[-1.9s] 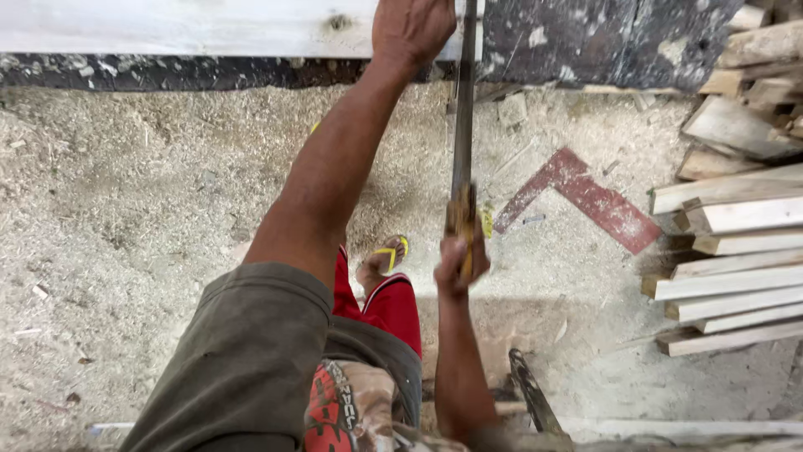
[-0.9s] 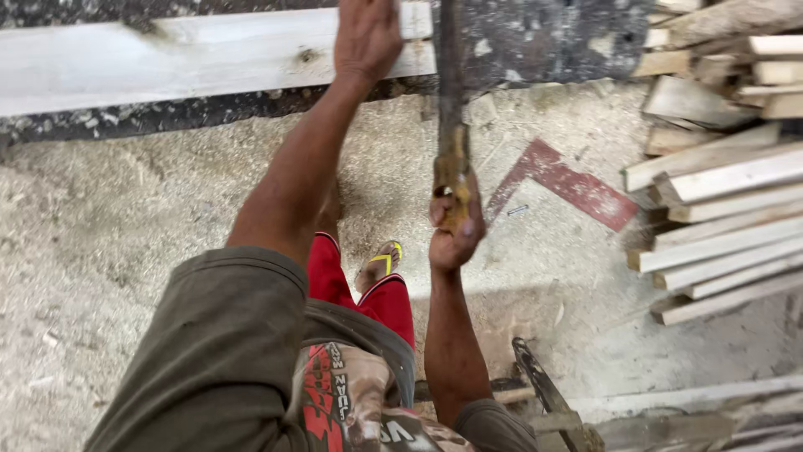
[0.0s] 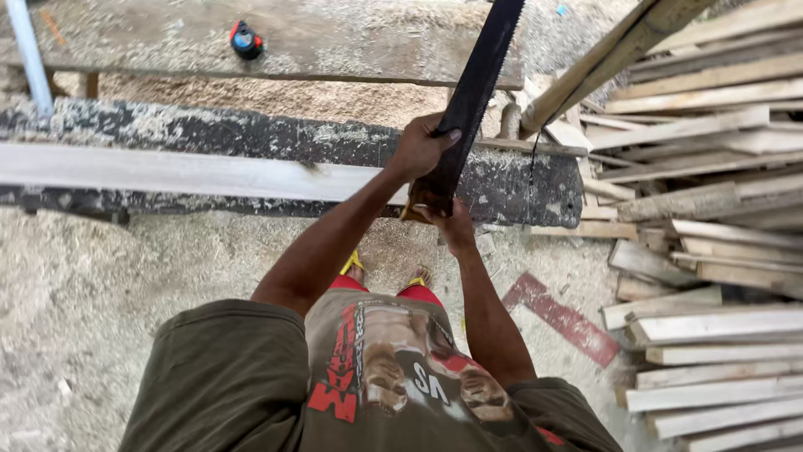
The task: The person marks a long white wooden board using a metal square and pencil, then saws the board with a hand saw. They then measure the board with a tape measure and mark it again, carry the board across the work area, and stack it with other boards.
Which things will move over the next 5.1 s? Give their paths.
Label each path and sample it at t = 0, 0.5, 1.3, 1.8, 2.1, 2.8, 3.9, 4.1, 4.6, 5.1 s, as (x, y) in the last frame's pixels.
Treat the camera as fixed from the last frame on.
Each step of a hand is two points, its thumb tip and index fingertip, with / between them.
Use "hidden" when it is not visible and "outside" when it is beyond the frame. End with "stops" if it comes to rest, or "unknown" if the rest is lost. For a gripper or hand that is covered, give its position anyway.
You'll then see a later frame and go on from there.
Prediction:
hand saw: (474, 88) (614, 182) (491, 235) (442, 235) (492, 165) (494, 175) (317, 66) (372, 128) (497, 328) (483, 257)
left hand: (461, 137)/(466, 131) (509, 185)/(516, 156) (410, 209)/(413, 165) (366, 204)/(375, 161) (408, 142)/(405, 98) (422, 171)/(419, 127) (325, 107)/(316, 128) (382, 158)/(375, 175) (484, 306)/(468, 309) (451, 280)/(461, 259)
right hand: (423, 205)/(429, 194) (488, 137)/(487, 125) (422, 100)/(397, 98) (387, 85)/(383, 73) (393, 37)/(384, 24) (388, 31)/(376, 21) (330, 185)/(359, 165) (334, 240)/(355, 232) (410, 332)/(413, 348) (407, 292)/(410, 307)

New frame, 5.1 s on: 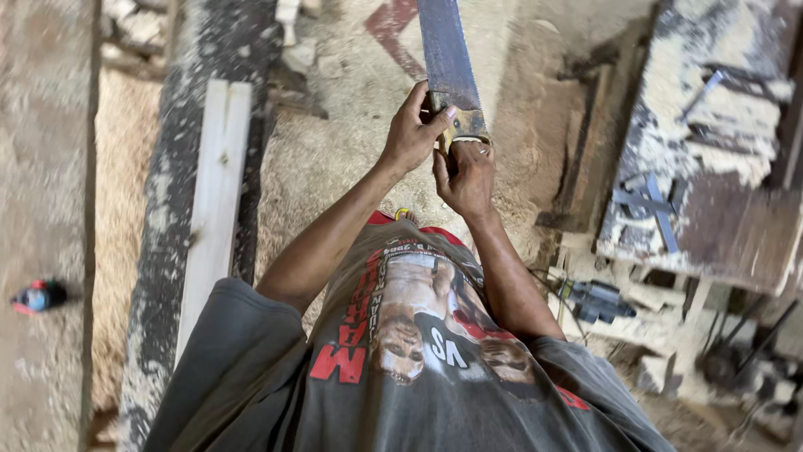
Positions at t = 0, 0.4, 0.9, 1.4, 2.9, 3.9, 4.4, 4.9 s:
hand saw: (444, 44) (342, 30) (249, 44) (241, 55) (232, 51) stops
long white wooden board: (201, 289) (201, 289) (201, 289) (201, 289) (258, 214) (102, 348) stops
orange, blue and black tape measure: (38, 296) (38, 296) (38, 296) (38, 296) (38, 296) (38, 296) outside outside
left hand: (450, 110)/(441, 91) (388, 94)/(383, 93) (310, 117)/(300, 123) (312, 134)/(312, 148) (330, 162)/(319, 214) (245, 197)/(216, 212) (228, 169)/(228, 179) (161, 220)/(178, 208)
right hand: (432, 155)/(445, 161) (395, 134)/(405, 138) (329, 102)/(333, 93) (330, 127)/(322, 102) (385, 117)/(370, 112) (264, 189)/(257, 169) (190, 149)/(167, 101) (187, 232)/(169, 207)

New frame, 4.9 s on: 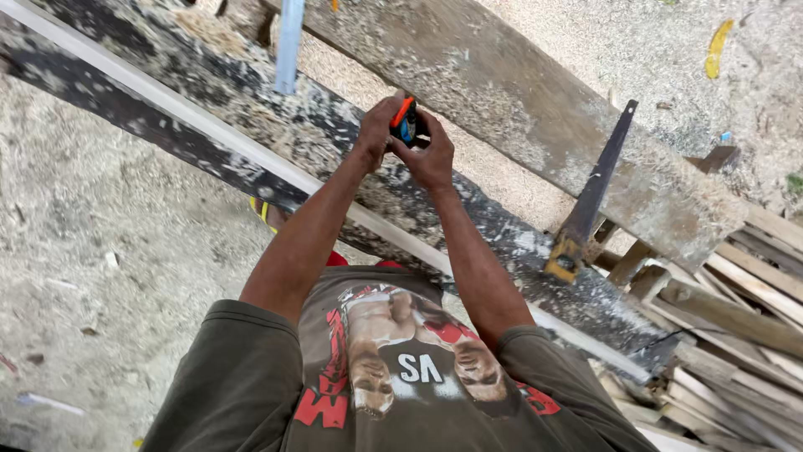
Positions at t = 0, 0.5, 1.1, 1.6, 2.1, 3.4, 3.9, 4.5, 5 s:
orange, blue and black tape measure: (404, 121) (265, 92) (268, 60) outside outside outside outside outside outside
orange pencil: (335, 5) (335, 5) outside (210, 2) (170, 30) (106, 55) (120, 59) (126, 67) (138, 72)
left hand: (395, 92)/(409, 103) (286, 78)/(298, 81) (286, 76)/(297, 75) (205, 13)/(206, 6) outside outside outside outside outside
right hand: (389, 136)/(413, 104) (360, 51)/(368, 50) (373, 34)/(384, 11) (220, 18)/(226, 24) (191, 42)/(203, 56) (183, 56)/(179, 49) (188, 62)/(189, 55) (191, 67)/(193, 61) (205, 75)/(203, 71)

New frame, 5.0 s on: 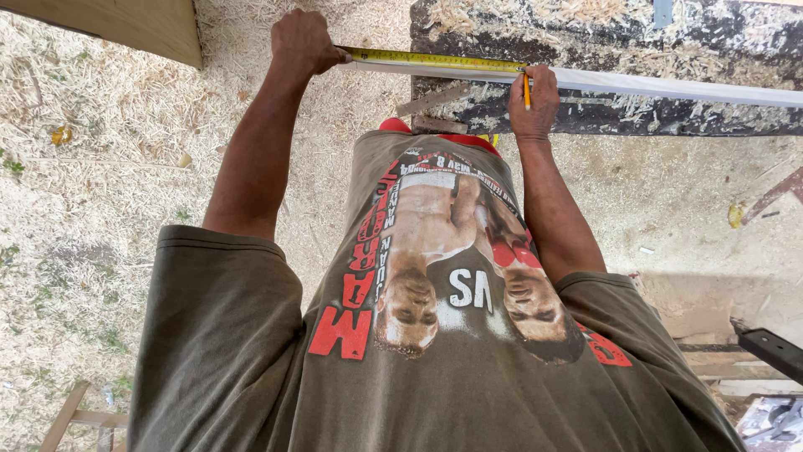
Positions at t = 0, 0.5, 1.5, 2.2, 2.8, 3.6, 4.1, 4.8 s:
orange, blue and black tape measure: (331, 53) (329, 53) (328, 53) (315, 51) (339, 39) (447, 67) stops
orange pencil: (526, 90) (524, 90) (518, 90) (510, 84) (539, 82) (621, 94) stops
left hand: (357, 63)/(313, 49) (357, 63)/(312, 48) (351, 66)/(309, 53) (339, 67)/(295, 59) (359, 51)/(316, 44) (451, 74)/(417, 67) (450, 72)/(417, 63) (456, 66)/(428, 56)
right hand: (522, 71)/(527, 67) (520, 71)/(526, 69) (514, 74)/(518, 67) (505, 70)/(510, 64) (534, 60)/(541, 53) (614, 75)/(622, 72) stops

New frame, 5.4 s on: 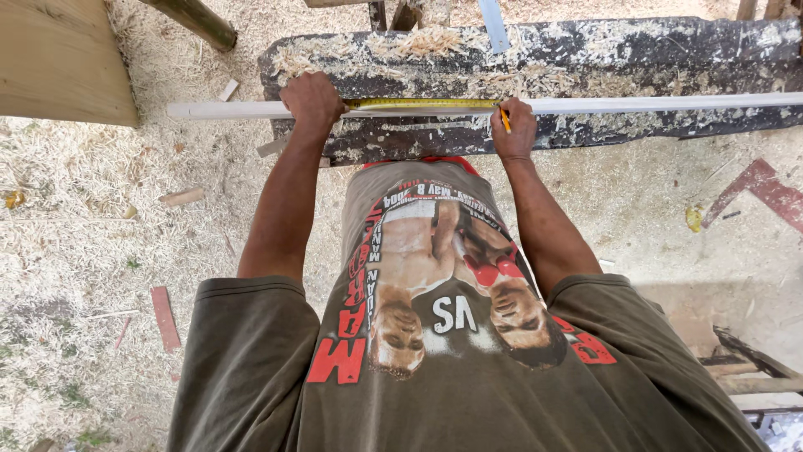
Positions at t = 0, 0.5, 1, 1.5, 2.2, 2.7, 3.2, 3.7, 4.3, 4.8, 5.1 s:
orange, blue and black tape measure: (341, 103) (338, 104) (429, 100) (444, 103) (441, 103) (440, 103) (439, 103) (438, 103) (530, 93) (537, 99) (536, 99)
orange pencil: (504, 119) (506, 122) (598, 117) (608, 111) (608, 109) (606, 110) (605, 115) (598, 122) (694, 105) stops
left hand: (345, 105)/(320, 107) (351, 110)/(317, 109) (435, 104)/(409, 87) (448, 109)/(418, 105) (450, 107)/(421, 98) (449, 108)/(418, 103) (446, 110)/(417, 105) (441, 111)/(412, 105) (525, 97)/(506, 82) (537, 105)/(509, 91) (538, 104)/(509, 95)
right hand: (496, 100)/(502, 99) (500, 103)/(504, 101) (588, 99)/(594, 96) (600, 97)/(606, 93) (600, 95)/(607, 93) (600, 98)/(604, 100) (597, 100)/(602, 99) (590, 106)/(597, 103) (686, 87)/(693, 86) (691, 92)/(700, 90) (689, 95)/(698, 94)

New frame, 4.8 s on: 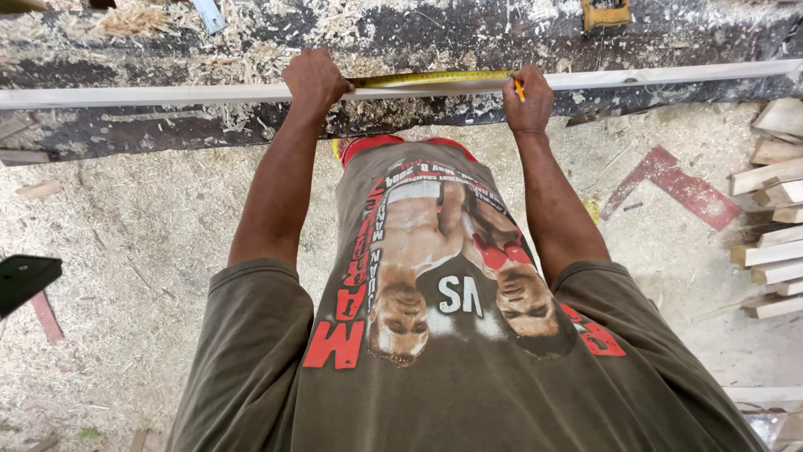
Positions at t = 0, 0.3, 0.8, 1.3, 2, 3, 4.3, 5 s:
orange, blue and black tape measure: (345, 83) (347, 83) (351, 82) (344, 82) (343, 85) (452, 81) stops
orange pencil: (519, 90) (522, 90) (522, 91) (514, 96) (513, 100) (625, 84) (628, 82) (622, 86)
left hand: (356, 89)/(325, 75) (358, 89)/(326, 79) (356, 88)/(329, 76) (354, 90)/(321, 82) (353, 91)/(320, 86) (454, 85)/(425, 78) (462, 83)/(431, 70) (455, 85)/(426, 72)
right hand: (511, 74)/(517, 71) (512, 77)/(519, 76) (514, 78)/(519, 76) (508, 78)/(513, 77) (507, 84)/(511, 81) (616, 69)/(625, 66) (619, 67)/(624, 68) (616, 66)/(619, 69)

